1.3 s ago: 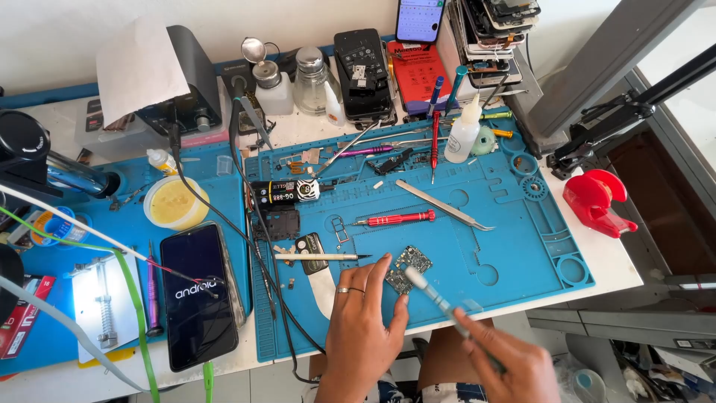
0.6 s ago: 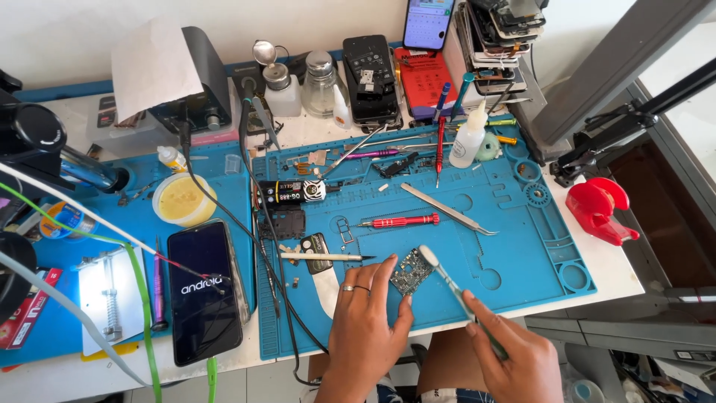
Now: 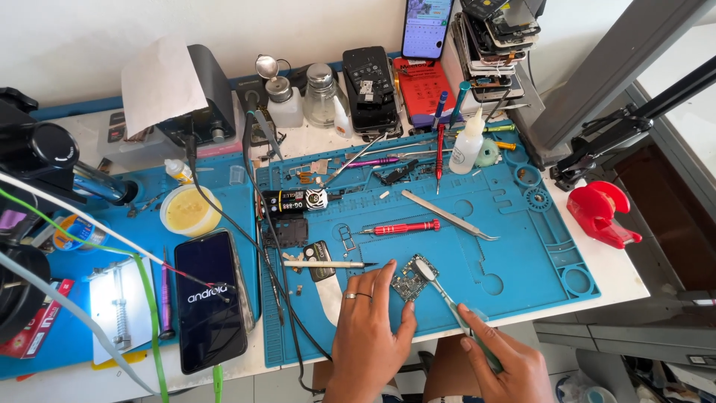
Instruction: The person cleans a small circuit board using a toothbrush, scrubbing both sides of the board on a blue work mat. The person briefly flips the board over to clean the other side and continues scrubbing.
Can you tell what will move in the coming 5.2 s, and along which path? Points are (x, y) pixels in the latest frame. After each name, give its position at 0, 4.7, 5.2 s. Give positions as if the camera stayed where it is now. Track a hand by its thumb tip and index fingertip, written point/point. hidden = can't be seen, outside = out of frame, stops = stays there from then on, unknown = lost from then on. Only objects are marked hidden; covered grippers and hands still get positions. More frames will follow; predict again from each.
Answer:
white and green toothbrush: (456, 312) (507, 234) (511, 236)
right hand: (465, 344)/(463, 307) (503, 256)/(515, 240) (509, 262)/(521, 245)

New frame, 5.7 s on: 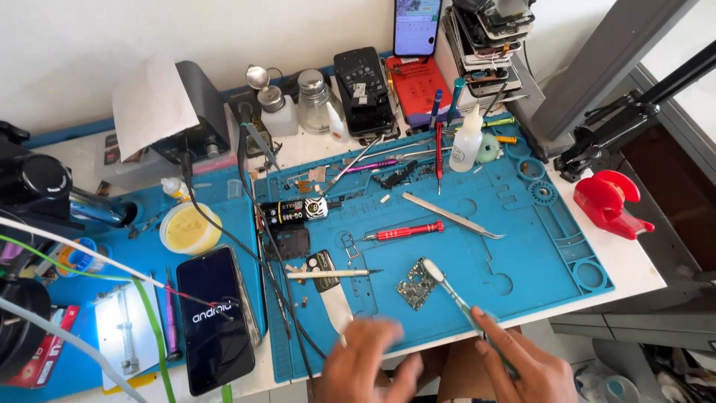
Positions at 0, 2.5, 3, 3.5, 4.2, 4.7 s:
white and green toothbrush: (468, 312) (438, 328) (457, 318) (475, 306) (453, 338) (501, 303)
left hand: (412, 335)/(395, 308) (417, 313)/(390, 270) (419, 314)/(391, 272) (415, 312)/(392, 266) stops
right hand: (481, 343)/(476, 307) (451, 329)/(466, 309) (462, 325)/(486, 299) (472, 331)/(470, 328) (471, 366)/(461, 331) (507, 339)/(504, 306)

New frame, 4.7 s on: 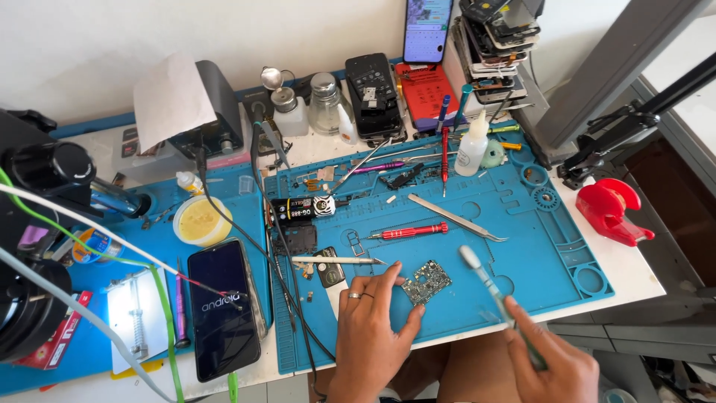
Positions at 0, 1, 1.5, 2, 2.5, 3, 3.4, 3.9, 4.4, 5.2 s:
white and green toothbrush: (500, 302) (450, 329) (462, 303) (460, 314) (455, 331) (494, 304) (475, 314) (483, 306) (498, 303) (509, 301)
right hand: (504, 337)/(503, 305) (482, 357)/(467, 321) (479, 306)/(476, 304) unknown

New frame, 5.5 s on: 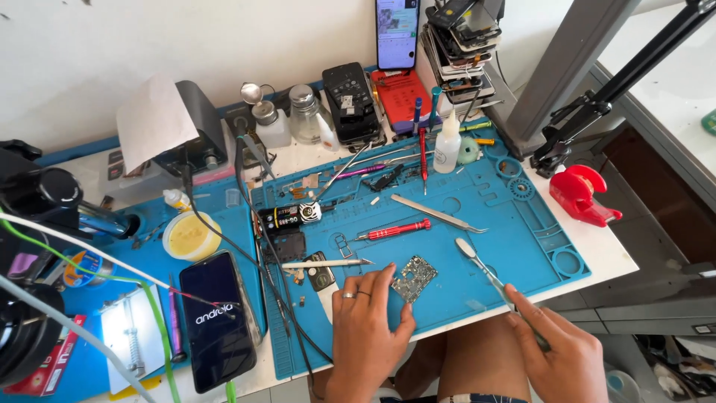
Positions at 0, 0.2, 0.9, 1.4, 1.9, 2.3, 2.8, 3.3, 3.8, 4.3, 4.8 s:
white and green toothbrush: (500, 289) (493, 305) (486, 315) (461, 317) (439, 299) (444, 309) (445, 318) (452, 336) (462, 338) (467, 341) (460, 335)
left hand: (406, 308)/(393, 267) (410, 311)/(403, 269) (416, 307)/(426, 249) (416, 300)/(398, 253) (418, 299)/(401, 257) (418, 299)/(398, 252) stops
right hand: (512, 324)/(509, 290) (506, 336)/(504, 301) (499, 347)/(495, 311) (475, 357)/(470, 321) (459, 340)/(448, 304) (467, 348)/(453, 313) (467, 360)/(455, 322) (469, 360)/(459, 328) (464, 357)/(455, 323) (481, 402)/(475, 348) (478, 387)/(468, 340)

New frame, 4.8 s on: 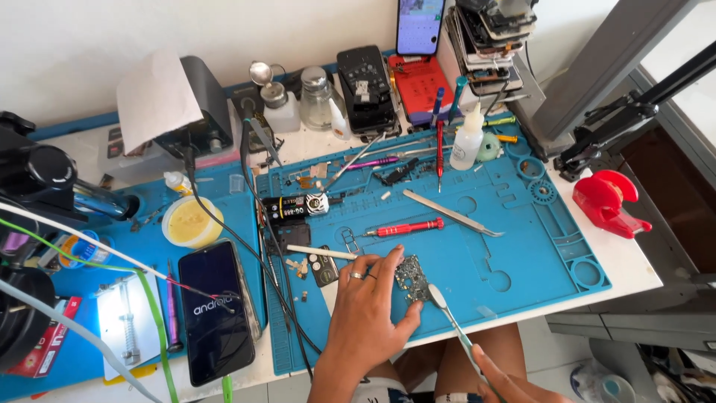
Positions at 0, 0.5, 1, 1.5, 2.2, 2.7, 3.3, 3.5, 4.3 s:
white and green toothbrush: (464, 339) (465, 338) (459, 333) (461, 328) (466, 342) (461, 334) (449, 329) (431, 300) (439, 320)
right hand: (479, 393)/(473, 345) (485, 386)/(475, 343) (479, 376)/(468, 333) (475, 366)/(465, 324) (485, 387)/(474, 342) (479, 380)/(468, 337) (469, 365)/(454, 328) (448, 339)/(438, 306) (460, 359)/(448, 321)

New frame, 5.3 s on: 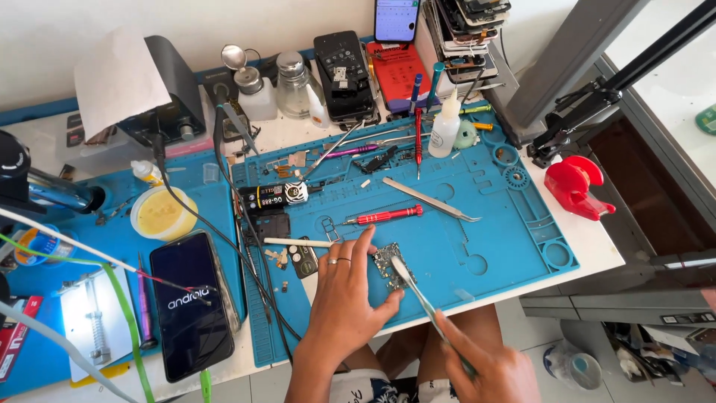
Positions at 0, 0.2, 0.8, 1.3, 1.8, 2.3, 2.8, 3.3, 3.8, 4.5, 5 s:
white and green toothbrush: (431, 311) (430, 299) (487, 321) (451, 307) (433, 295) (441, 307) (440, 310) (437, 307) (436, 307) (436, 319) (440, 336)
left hand: (401, 290)/(374, 229) (401, 291)/(377, 230) (397, 293)/(380, 234) (395, 291)/(379, 234) (397, 291)/(387, 242) (399, 291)/(394, 254) (398, 291)/(394, 250) (400, 291)/(395, 261) (398, 290)/(385, 236) stops
right hand: (451, 346)/(439, 312) (448, 336)/(437, 302) (499, 362)/(503, 326) (461, 346)/(460, 306) (447, 328)/(439, 295) (452, 342)/(450, 307) (452, 344)/(449, 309) (451, 341)/(447, 309) (448, 341)/(441, 305) (449, 350)/(441, 314) (457, 372)/(447, 334)

